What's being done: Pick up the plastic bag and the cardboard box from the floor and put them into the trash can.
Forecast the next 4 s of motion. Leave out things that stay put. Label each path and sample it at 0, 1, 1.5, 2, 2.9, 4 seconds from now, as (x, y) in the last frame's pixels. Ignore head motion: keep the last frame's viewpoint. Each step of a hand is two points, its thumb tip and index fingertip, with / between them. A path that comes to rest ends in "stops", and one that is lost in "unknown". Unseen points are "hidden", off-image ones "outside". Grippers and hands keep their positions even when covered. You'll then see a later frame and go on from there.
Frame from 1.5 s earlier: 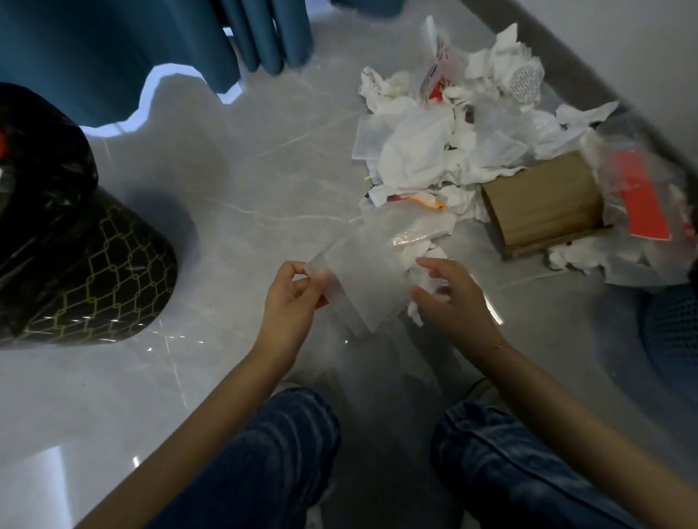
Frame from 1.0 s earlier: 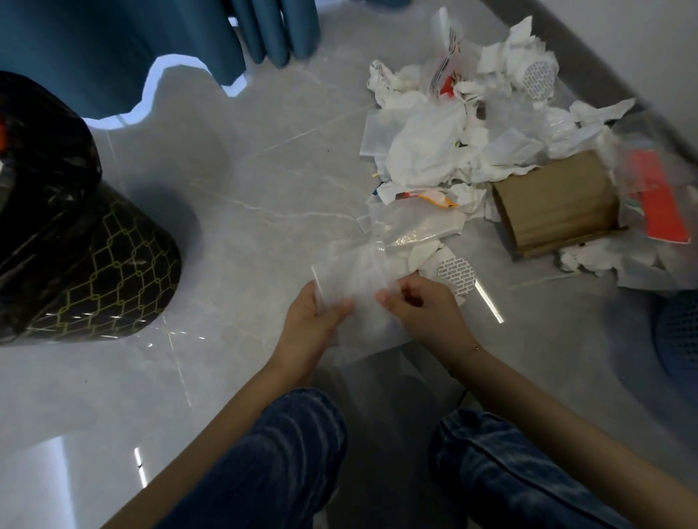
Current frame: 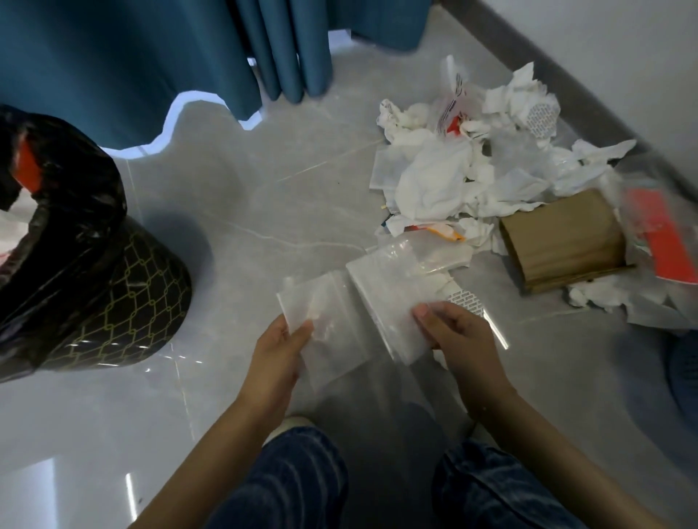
stack of clear plastic bags: (325, 325) (346, 324) (349, 273) (334, 245) (321, 261) (393, 241)
left hand: (308, 321)/(316, 311) (333, 314)/(334, 304) (353, 274)/(354, 261) (306, 236)/(307, 227) (298, 250)/(301, 245) (384, 230)/(367, 214)
right hand: (419, 307)/(410, 316) (450, 252)/(445, 248) (374, 321)/(359, 314) (408, 192)/(392, 165) (394, 188)/(397, 169) (412, 191)/(398, 210)

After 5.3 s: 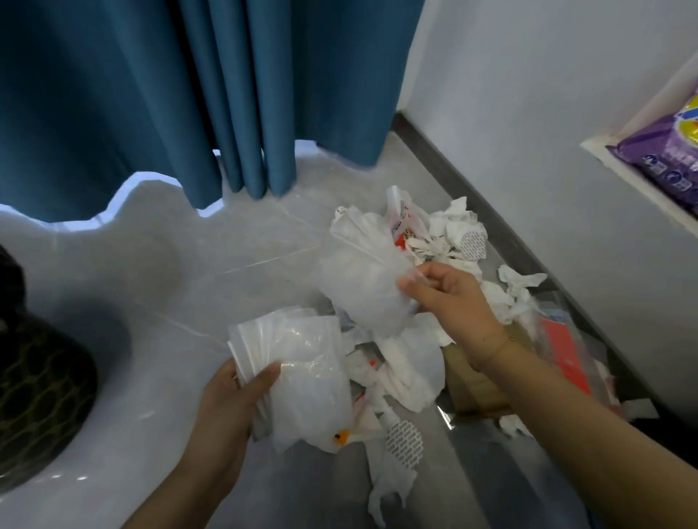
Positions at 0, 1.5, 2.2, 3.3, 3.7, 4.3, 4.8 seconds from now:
stack of clear plastic bags: (297, 374) (248, 411) (256, 397) outside outside hidden hidden
crumpled white tissues with orange scrap: (380, 434) (380, 434) (380, 434) (380, 434) (380, 434) (380, 434) (321, 426)
left hand: (279, 368)/(278, 349) (253, 415)/(257, 389) (257, 412)/(247, 381) outside (65, 364)/(100, 312) (354, 485)/(377, 421) (332, 442)/(340, 413)
right hand: (402, 279)/(401, 285) (281, 398)/(285, 396) (279, 397)/(301, 404) (55, 459)/(25, 465) (270, 362)/(265, 367) (404, 445)/(406, 401) (385, 468)/(391, 433)

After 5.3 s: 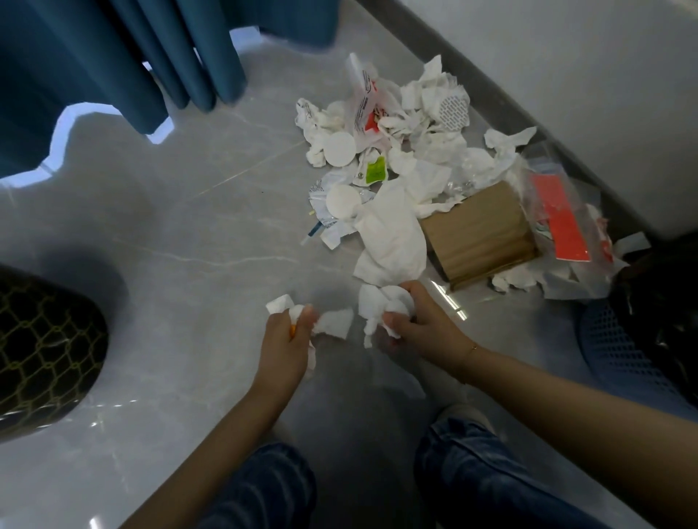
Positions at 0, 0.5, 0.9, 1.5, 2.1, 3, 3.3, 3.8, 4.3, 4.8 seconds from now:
flattened brown cardboard box: (480, 235) (480, 235) (480, 235) (480, 235) (480, 235) (480, 235) (480, 235) (455, 250) (441, 221) (313, 227)
crumpled white tissues with orange scrap: (303, 322) (313, 329) (277, 305) (235, 302) (273, 312) (348, 314) (357, 307) (360, 309) (381, 297) (250, 301)
left hand: (305, 307)/(317, 326) (335, 312)/(337, 315) (284, 300)/(295, 300) (256, 289)/(257, 290) (293, 313)/(278, 313) (364, 339)/(351, 296) (369, 332)/(362, 305) (360, 351)/(351, 334) (372, 329)/(366, 302) (253, 272)/(256, 284)
right hand: (384, 313)/(387, 294) (346, 316)/(351, 314) (388, 271)/(385, 248) (395, 292)/(380, 286) (377, 315)/(369, 291) (367, 323)/(372, 327) (397, 314)/(385, 310) (421, 313)/(440, 242) (450, 237)/(448, 214) (359, 194)/(354, 193)

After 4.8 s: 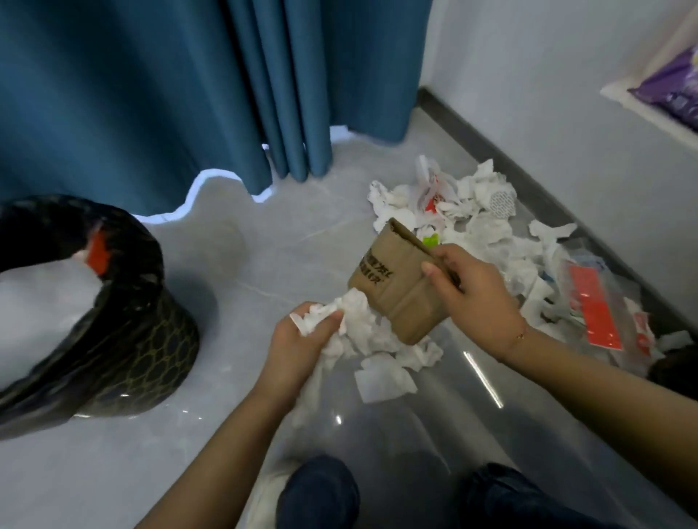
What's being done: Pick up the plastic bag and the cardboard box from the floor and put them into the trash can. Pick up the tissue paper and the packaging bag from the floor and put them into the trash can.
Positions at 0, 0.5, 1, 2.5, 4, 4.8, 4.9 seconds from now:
flattened brown cardboard box: (401, 281) (15, 191) outside (89, 338) (91, 314) hidden hidden
crumpled white tissues with orange scrap: (344, 327) outside outside (66, 300) hidden hidden hidden
wad of white tissue paper: (393, 369) (393, 369) (393, 369) (393, 369) (392, 347) (424, 377) (420, 386)
left hand: (339, 308)/(338, 318) outside outside (118, 374)/(134, 333) (353, 347)/(362, 327) (410, 381)/(407, 367) (408, 385)/(403, 373)
right hand: (427, 262)/(422, 261) (132, 135)/(136, 147) outside/(2, 140) (121, 305)/(131, 287) (489, 343)/(465, 327) (492, 373)/(482, 360) (499, 375)/(490, 364)

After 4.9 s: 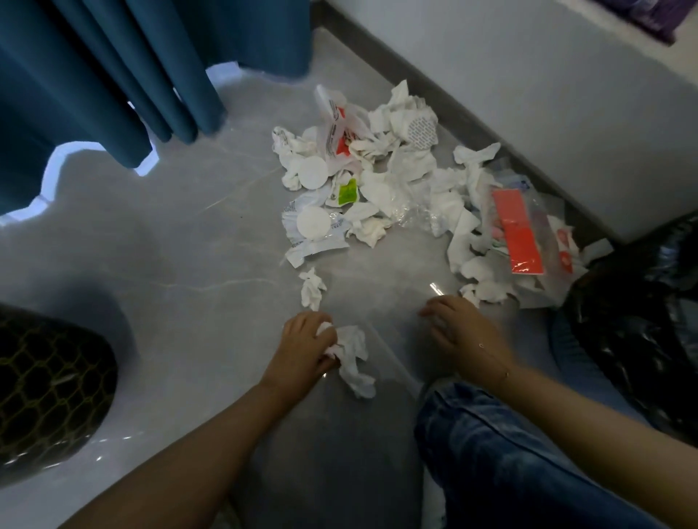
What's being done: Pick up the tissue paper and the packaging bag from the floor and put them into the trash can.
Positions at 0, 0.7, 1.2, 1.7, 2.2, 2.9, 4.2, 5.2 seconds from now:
wad of white tissue paper: (347, 354) (340, 267) (309, 281) (310, 300) (287, 260) (316, 345) (406, 316) (113, 108)
clear packaging bag with red print: (520, 232) (532, 217) (443, 242) (416, 256) (416, 265) (428, 275) (487, 292) (290, 63)
left hand: (340, 354)/(332, 342) (339, 284)/(340, 269) (321, 280)/(307, 273) (323, 296)/(316, 287) (299, 253)/(284, 259) (336, 347)/(325, 328) (425, 346)/(415, 313) (210, 125)/(208, 119)
right hand: (428, 325)/(420, 314) (491, 258)/(524, 213) (451, 294)/(438, 265) (418, 286)/(400, 284) (437, 274)/(413, 280) (441, 276)/(416, 291) (499, 308)/(478, 319) (357, 95)/(320, 75)

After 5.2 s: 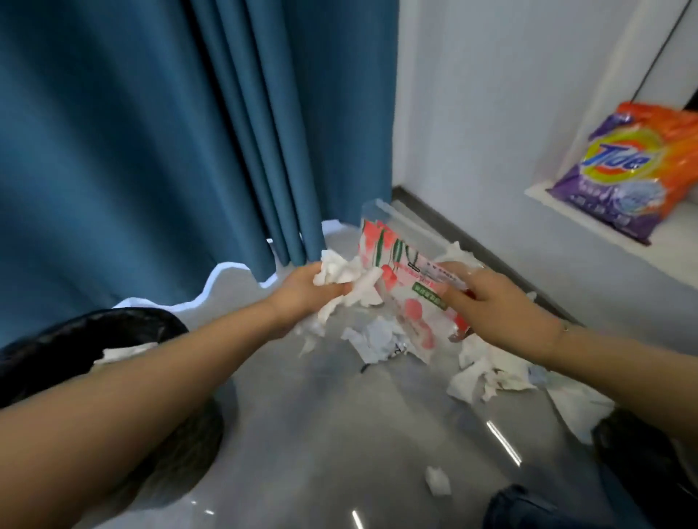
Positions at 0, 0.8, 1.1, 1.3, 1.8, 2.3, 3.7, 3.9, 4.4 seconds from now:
wad of white tissue paper: (340, 286) outside outside outside outside (134, 457) outside outside outside
clear packaging bag with red print: (412, 278) (37, 271) (11, 345) (72, 406) (114, 436) outside outside stops
black patterned trash can with liner: (120, 409) (120, 409) (120, 409) (120, 409) (140, 433) outside stops
white tissue sheet: hidden hidden hidden hidden hidden hidden (277, 428) (296, 438) (290, 454)
left hand: (356, 283)/(349, 276) (4, 361)/outside outside outside (22, 416)/outside (148, 462)/(123, 468) (227, 513)/(239, 463) outside/(276, 517) outside/(309, 523)
right hand: (435, 283)/(416, 270) (88, 275)/(82, 262) (76, 381)/(43, 352) (113, 464)/(99, 406) (178, 480)/(187, 463) outside/(208, 471) (320, 428)/(286, 425) (336, 481)/(315, 483) (327, 432)/(310, 445)

